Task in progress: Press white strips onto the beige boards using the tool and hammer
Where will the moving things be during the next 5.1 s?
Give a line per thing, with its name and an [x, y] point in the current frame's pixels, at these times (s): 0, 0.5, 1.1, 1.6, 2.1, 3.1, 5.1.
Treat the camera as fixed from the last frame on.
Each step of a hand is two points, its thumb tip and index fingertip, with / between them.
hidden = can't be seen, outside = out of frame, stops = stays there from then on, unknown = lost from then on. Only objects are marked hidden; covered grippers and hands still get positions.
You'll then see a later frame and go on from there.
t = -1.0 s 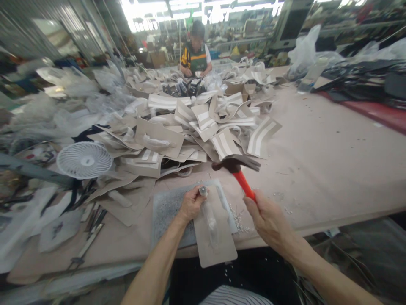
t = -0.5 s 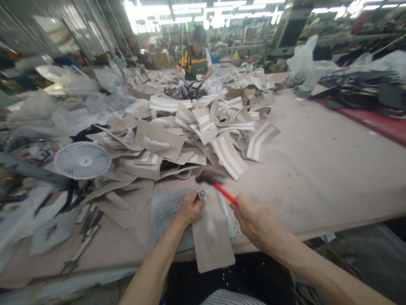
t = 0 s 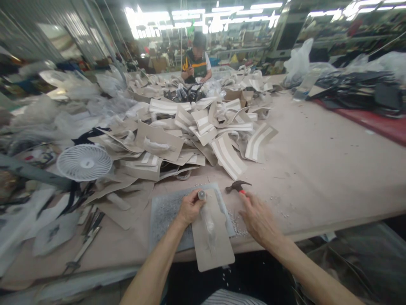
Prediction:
red and black claw hammer: [256, 212] [258, 217] [258, 217] [258, 217] [258, 217] [262, 221] [263, 211]
metal punch tool: [201, 197] [170, 178] [204, 191] [198, 191] [197, 193] [202, 196] hidden
beige board with white strip: [211, 231] [203, 213] [212, 232] [211, 231] [211, 230] [213, 230] hidden
left hand: [204, 201]/[206, 196] [181, 181]/[175, 174] [210, 194]/[210, 190] [203, 194]/[202, 189] [202, 195]/[201, 191] [204, 199]/[207, 195] unknown
right hand: [241, 210]/[238, 198] [220, 208]/[217, 204] [211, 217]/[210, 206] [206, 215]/[207, 214] [204, 216]/[207, 216] [253, 220]/[254, 219] unknown

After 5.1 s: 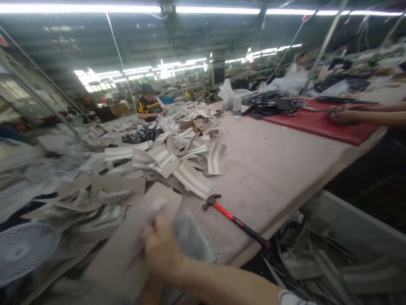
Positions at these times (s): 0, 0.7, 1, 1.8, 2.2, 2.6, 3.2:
metal punch tool: hidden [156, 244] [154, 243] [158, 224] [168, 223] [169, 223] [172, 222]
beige board with white strip: [193, 180] [187, 174] [193, 169] [186, 257] stops

